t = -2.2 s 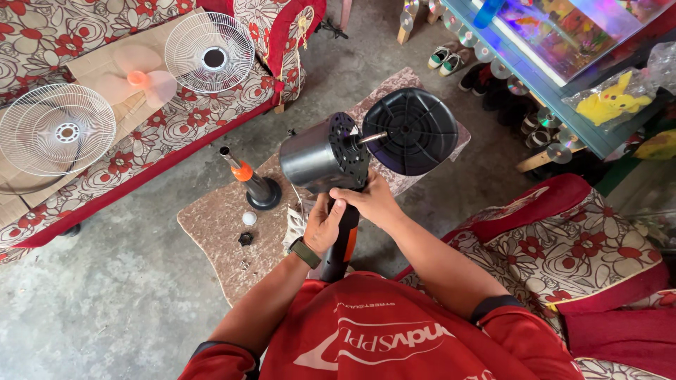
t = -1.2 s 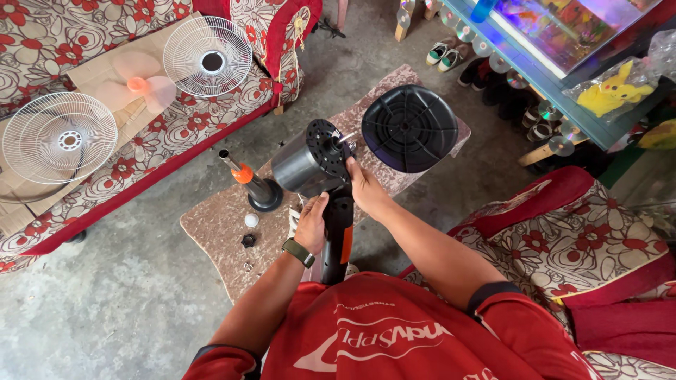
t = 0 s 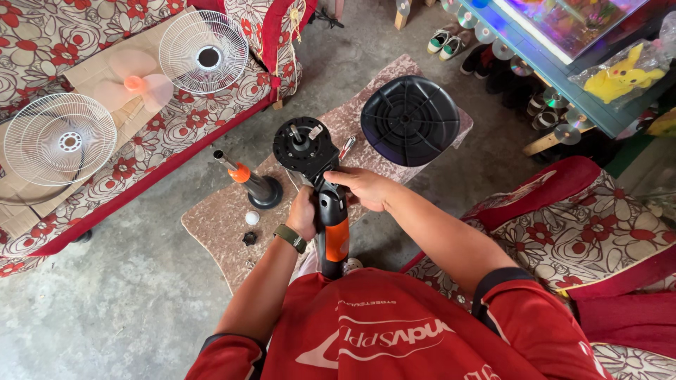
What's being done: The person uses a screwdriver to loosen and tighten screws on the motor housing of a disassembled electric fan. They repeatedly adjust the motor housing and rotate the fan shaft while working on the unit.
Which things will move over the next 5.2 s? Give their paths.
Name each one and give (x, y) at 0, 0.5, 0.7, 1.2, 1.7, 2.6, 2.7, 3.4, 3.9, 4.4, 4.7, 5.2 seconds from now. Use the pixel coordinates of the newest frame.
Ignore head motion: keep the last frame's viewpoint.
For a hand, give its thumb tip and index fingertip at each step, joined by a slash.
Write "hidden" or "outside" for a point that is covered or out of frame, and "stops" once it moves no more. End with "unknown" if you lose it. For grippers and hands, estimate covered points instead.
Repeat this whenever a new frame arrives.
black fan motor housing with black and orange neck: (315, 169) (328, 161) (335, 161) (334, 161) (340, 161) (333, 166) (335, 167) (335, 151) (325, 154) (321, 160) (328, 167) (319, 158)
left hand: (312, 187)/(325, 190) (319, 183)/(336, 185) (325, 189)/(341, 183) (357, 204)/(348, 180) (361, 203)/(342, 185) (361, 200)/(354, 191) (359, 200)/(355, 192) (339, 176)/(348, 179) (335, 166)/(346, 173) (316, 172)/(328, 175) (304, 186)/(326, 191) (281, 192)/(323, 180)
right hand: (328, 174)/(322, 179) (354, 172)/(342, 176) (368, 169)/(351, 171) (365, 168)/(356, 170) (367, 173)/(367, 177) (357, 175)/(367, 179) (359, 174)/(368, 180) (345, 174)/(361, 179) (329, 181)/(344, 183) (322, 205)/(330, 188) (313, 249)/(310, 224) (300, 249)/(312, 213)

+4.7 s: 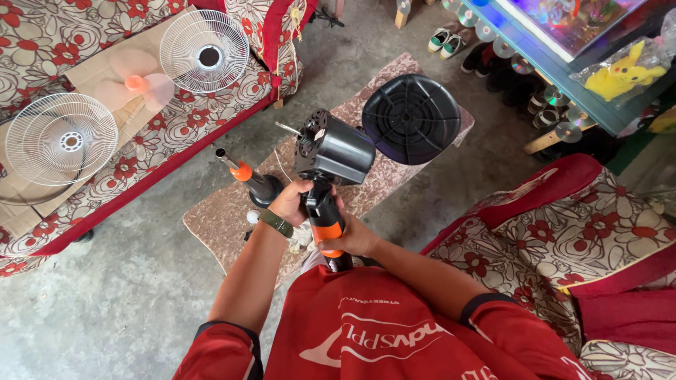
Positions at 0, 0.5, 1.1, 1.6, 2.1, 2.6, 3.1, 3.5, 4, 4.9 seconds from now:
black fan motor housing with black and orange neck: (334, 165) (324, 156) (323, 159) (319, 161) (319, 160) (321, 161) (309, 165) (308, 166) (305, 164) (289, 165)
left hand: (310, 183)/(332, 189) (287, 190)/(329, 178) (302, 195)/(328, 182) (294, 198)/(324, 181) (293, 192)/(324, 179) (296, 191)/(326, 180) (287, 195)/(314, 188) (284, 193)/(310, 186) (284, 187)/(308, 181) (285, 201)/(310, 180)
right hand: (318, 247)/(316, 222) (305, 246)/(317, 211) (308, 246)/(323, 212) (307, 250)/(330, 217) (306, 247)/(331, 221) (309, 247)/(332, 213) (303, 252)/(324, 219) (300, 254)/(321, 220) (302, 248)/(321, 217) (302, 247)/(325, 212)

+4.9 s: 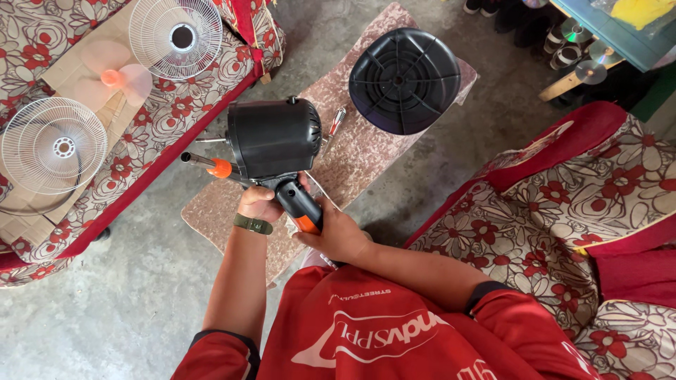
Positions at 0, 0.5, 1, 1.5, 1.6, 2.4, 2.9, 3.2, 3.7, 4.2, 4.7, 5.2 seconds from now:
black fan motor housing with black and orange neck: (275, 153) (294, 145) (301, 138) (308, 137) (308, 139) (305, 147) (314, 150) (313, 152) (309, 158) (310, 159) (313, 156) (313, 153)
left hand: (270, 195)/(298, 168) (278, 183)/(304, 168) (314, 156)/(315, 159) (328, 160)/(327, 161) (331, 161)/(327, 163) (359, 168)/(326, 165) (346, 201)/(337, 171) (354, 201)/(338, 168) (353, 199)/(345, 182) (353, 195)/(344, 178) (355, 192)/(344, 179) (347, 192)/(336, 173)
right hand: (297, 237)/(319, 198) (301, 234)/(324, 199) (307, 217)/(332, 170) (308, 156)/(348, 117) (308, 161)/(340, 119) (308, 148)/(321, 80) (330, 154)/(323, 89) (328, 155)/(318, 89) (322, 157)/(310, 101) (322, 160)/(308, 107) (324, 157)/(308, 103) (324, 156)/(313, 98)

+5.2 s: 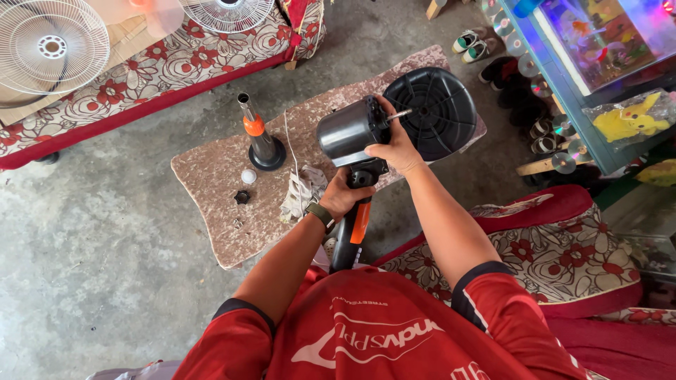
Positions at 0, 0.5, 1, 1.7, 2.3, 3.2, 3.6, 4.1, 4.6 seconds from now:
black fan motor housing with black and orange neck: (355, 145) (353, 140) (347, 125) (345, 119) (349, 111) (413, 97) (415, 87) (394, 88) (383, 98)
left hand: (373, 191)/(364, 171) (377, 188)/(366, 170) (363, 177)/(355, 158) (359, 173)/(348, 155) (358, 163)/(334, 139) (348, 186)/(346, 148) (356, 183)/(353, 148) (348, 187)/(349, 152) (359, 190)/(350, 157)
right hand: (370, 151)/(376, 95) (367, 147)/(375, 90) (358, 137)/(375, 81) (350, 128)/(382, 77) (348, 121)/(389, 80) (427, 109)/(477, 61) (424, 105)/(480, 46) (409, 106)/(453, 46) (400, 110)/(428, 51)

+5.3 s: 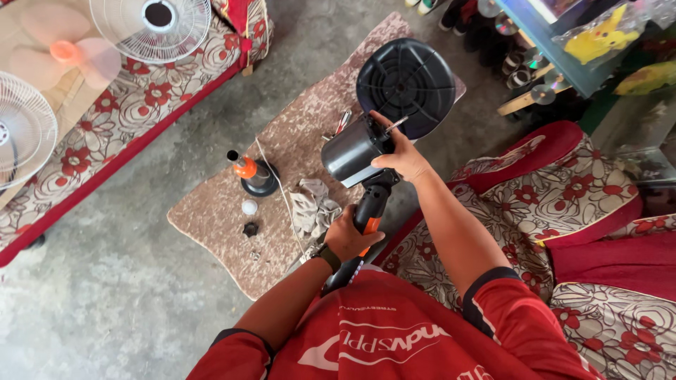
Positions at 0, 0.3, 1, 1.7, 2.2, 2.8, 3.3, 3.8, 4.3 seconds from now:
black fan motor housing with black and orange neck: (359, 160) (359, 160) (385, 147) (400, 126) (405, 122) (400, 126) (374, 127) (360, 130) (356, 133)
left hand: (380, 236)/(358, 209) (358, 227)/(349, 211) (315, 162)/(316, 164) (323, 153)/(319, 155) (318, 154)/(318, 154) (334, 143)/(333, 145) (387, 149)/(384, 147) (382, 155)/(378, 153) (375, 158)/(369, 159)
right hand: (376, 163)/(371, 113) (377, 161)/(372, 113) (399, 145)/(397, 108) (416, 120)/(403, 97) (421, 118)/(408, 95) (416, 119)/(403, 95) (389, 123)/(375, 91) (374, 128)/(359, 94) (370, 130)/(355, 94)

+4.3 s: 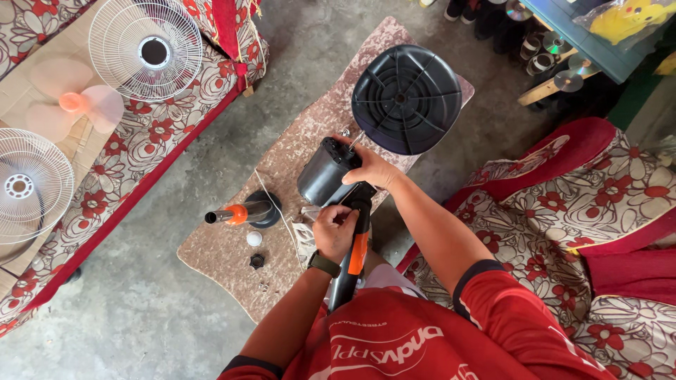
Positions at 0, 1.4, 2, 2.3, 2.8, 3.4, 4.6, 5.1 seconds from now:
left hand: (355, 211)/(349, 211) (362, 234)/(343, 210) (364, 231)/(342, 207) (359, 212)/(333, 204) (354, 217)/(326, 205) (346, 206)/(325, 208) (310, 209)/(302, 212) (306, 214)/(302, 214)
right hand: (348, 180)/(333, 138) (340, 180)/(328, 135) (328, 176)/(337, 139) (321, 176)/(338, 146) (310, 179)/(335, 136) (303, 177)/(336, 136) (345, 147)/(358, 142) (397, 150)/(388, 162)

